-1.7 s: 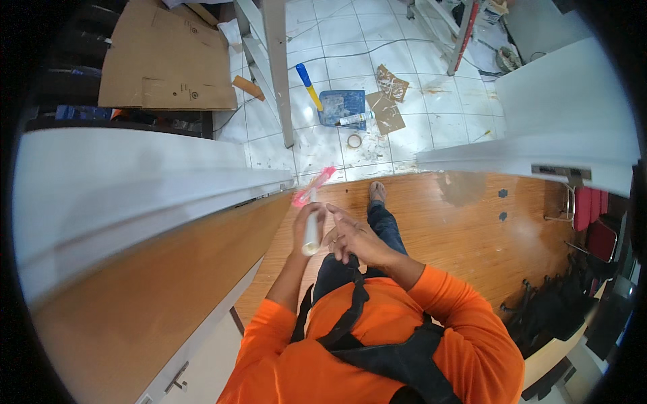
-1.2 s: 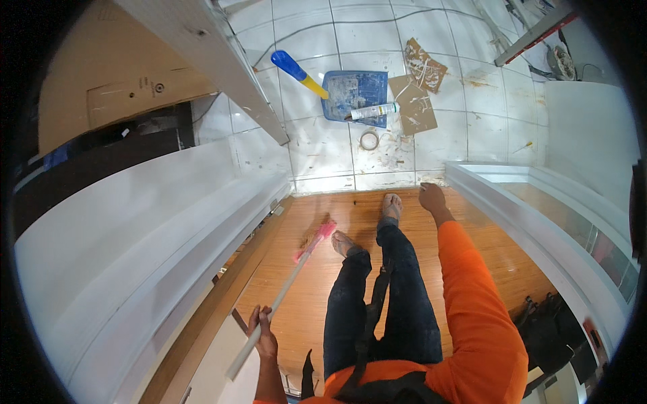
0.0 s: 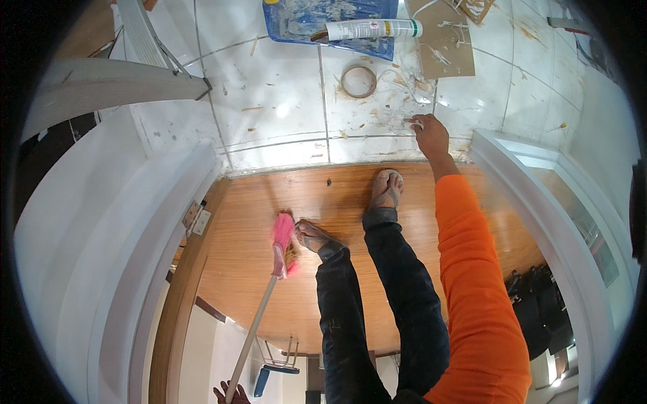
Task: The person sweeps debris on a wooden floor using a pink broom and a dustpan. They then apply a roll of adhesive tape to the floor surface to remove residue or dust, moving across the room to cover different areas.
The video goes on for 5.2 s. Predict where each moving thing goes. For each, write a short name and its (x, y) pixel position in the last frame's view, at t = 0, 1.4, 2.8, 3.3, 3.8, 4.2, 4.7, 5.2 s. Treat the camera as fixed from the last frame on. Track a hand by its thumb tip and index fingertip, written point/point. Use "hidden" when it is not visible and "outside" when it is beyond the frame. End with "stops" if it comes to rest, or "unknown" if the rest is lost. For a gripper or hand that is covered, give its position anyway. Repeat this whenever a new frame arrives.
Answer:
pink broom with white handle: (269, 291) (268, 297) (242, 304) (218, 294) stops
roll of masking tape: (358, 82) (358, 82) (451, 274) outside (427, 398) (419, 390) (444, 333) (464, 242)
left hand: (215, 393)/(218, 384) (225, 393)/(224, 382) (196, 376)/(190, 363) (210, 367)/(202, 353) (302, 387)/(305, 378) (351, 400)/(357, 392) (404, 352)/(411, 342) (411, 325)/(413, 314)
right hand: (418, 124)/(417, 119) (289, 124)/(291, 117) (488, 264)/(458, 274) (484, 388)/outside (434, 393)/(431, 395) (423, 389)/(425, 383) (444, 335)/(448, 323) (457, 243)/(466, 236)

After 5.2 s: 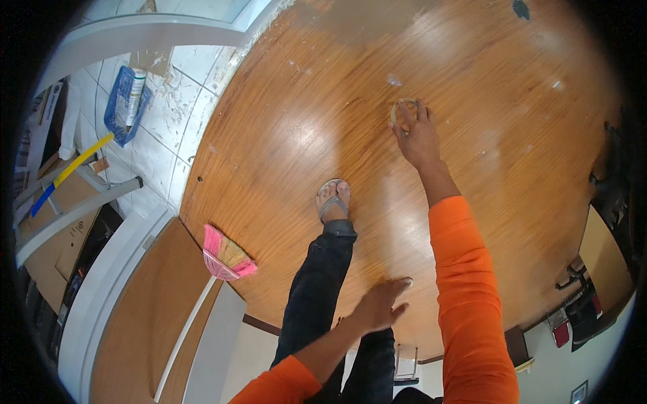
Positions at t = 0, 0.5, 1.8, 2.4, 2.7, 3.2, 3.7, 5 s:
roll of masking tape: (404, 114) (397, 96) (411, 97) (394, 58) (429, 89) (397, 54) (388, 66) (399, 83)
left hand: (405, 301)/(406, 281) (417, 294)/(414, 271) (410, 297)/(410, 272) (414, 297)/(410, 272) (414, 298)/(411, 273) (417, 298)/(414, 272) (416, 297)/(412, 271) (410, 308)/(411, 278)
right hand: (396, 124)/(403, 102) (394, 106)/(394, 84) (408, 112)/(412, 87) (396, 65)/(404, 47) (450, 79)/(427, 75) (392, 48)/(395, 46) (385, 64)/(390, 55) (390, 84)/(398, 75)

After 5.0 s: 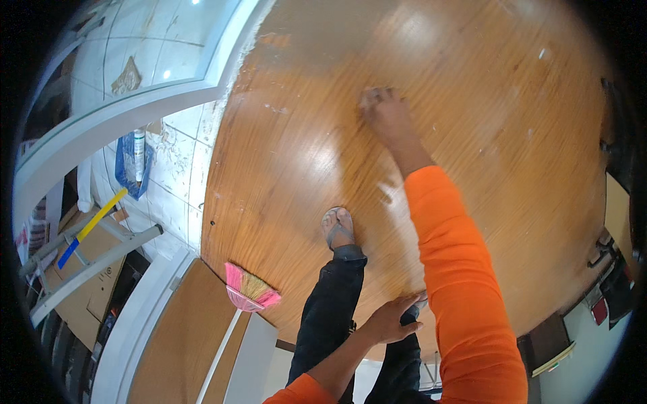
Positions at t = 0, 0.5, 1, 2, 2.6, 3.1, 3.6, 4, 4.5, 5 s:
roll of masking tape: (372, 101) (432, 119) (415, 148) (461, 270) (460, 282) (463, 277) (446, 291) (452, 292) (465, 281) (458, 276)
left hand: (419, 324)/(419, 294) (415, 333)/(410, 307) (414, 329)/(407, 303) (389, 335)/(386, 312) (393, 343)/(391, 321) (389, 342)/(385, 323) (392, 344)/(388, 323) (393, 342)/(389, 320) stops
right hand: (364, 104)/(371, 92) (425, 128)/(431, 115) (416, 150)/(419, 140) (456, 273)/(463, 267) (471, 279)/(467, 274) (463, 276)/(467, 271) (453, 289)/(450, 284) (464, 293)/(457, 287) (464, 281)/(467, 277) (452, 284)/(456, 277)

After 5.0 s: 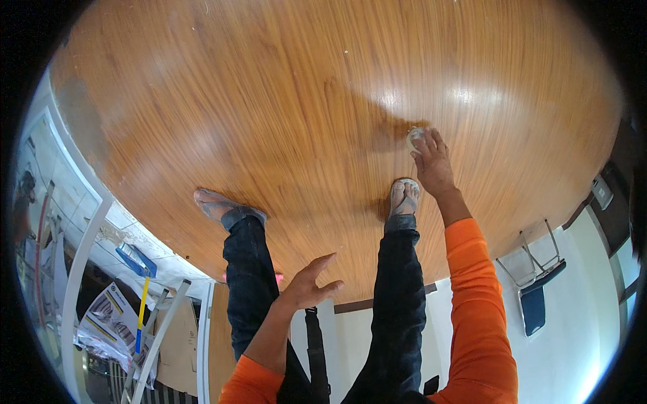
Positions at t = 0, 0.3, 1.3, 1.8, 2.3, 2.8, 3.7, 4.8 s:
roll of masking tape: (418, 140) (419, 142) (417, 142) (433, 157) (414, 136) (409, 158) (417, 157) (390, 184)
right hand: (416, 157)/(416, 144) (418, 157)/(419, 143) (414, 158)/(417, 144) (442, 149)/(434, 149) (414, 148)/(417, 131) (408, 176)/(407, 161) (417, 169)/(417, 153) (394, 184)/(392, 175)

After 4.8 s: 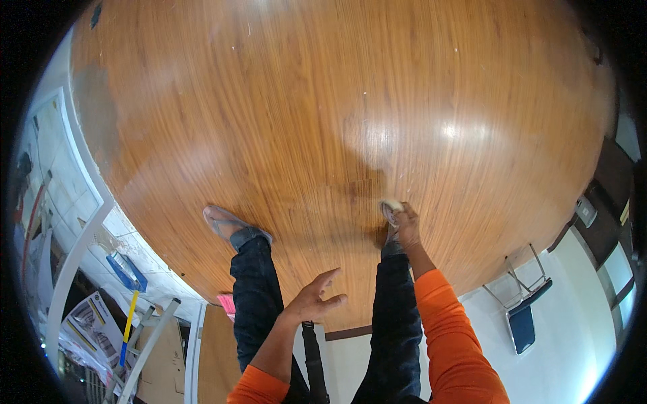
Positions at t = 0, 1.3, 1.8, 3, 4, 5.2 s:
roll of masking tape: (391, 210) (278, 46) (264, 14) (242, 173) hidden hidden
left hand: (347, 298)/(336, 271) (300, 284)/(298, 252) (289, 288)/(287, 250) (276, 302)/(273, 268) (147, 274)/(149, 246) (254, 15)/(241, 37)
right hand: (395, 210)/(393, 202) (277, 34)/(286, 30) (258, 13)/(264, 1) (247, 126)/(236, 122) unknown

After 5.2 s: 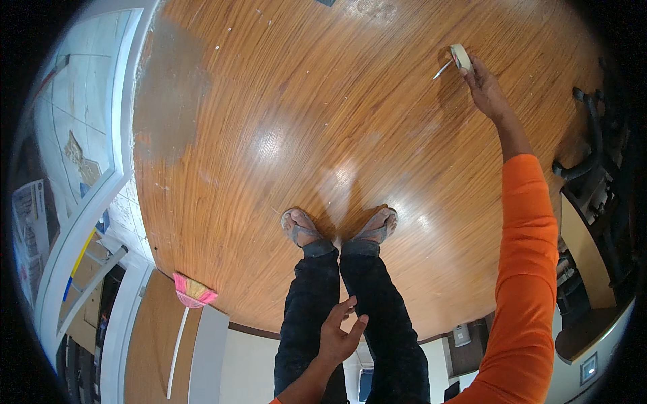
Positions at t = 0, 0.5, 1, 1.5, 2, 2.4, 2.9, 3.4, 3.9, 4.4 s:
roll of masking tape: (461, 59) (453, 61) (445, 69) (416, 109) (261, 350) (399, 364) outside (172, 392) (112, 295) (88, 269)
small white stick: (442, 70) (438, 72) (435, 77) (401, 109) (366, 143) (366, 143) hidden hidden hidden hidden
left hand: (366, 318)/(355, 300) (364, 319)/(354, 299) (366, 319)/(353, 297) (363, 320)/(350, 298) (335, 343)/(325, 326) (288, 374)/(275, 358) (275, 388)/(269, 377) (243, 371)/(245, 363) (223, 382)/(230, 375) (175, 378)/(186, 375)
right hand: (463, 66)/(465, 54) (458, 72)/(459, 61) (451, 80)/(451, 68) (412, 118)/(408, 109) (288, 342)/(258, 318) (445, 371)/(415, 345) outside (166, 402)/(160, 386) (104, 298)/(101, 284) (78, 265)/(77, 254)

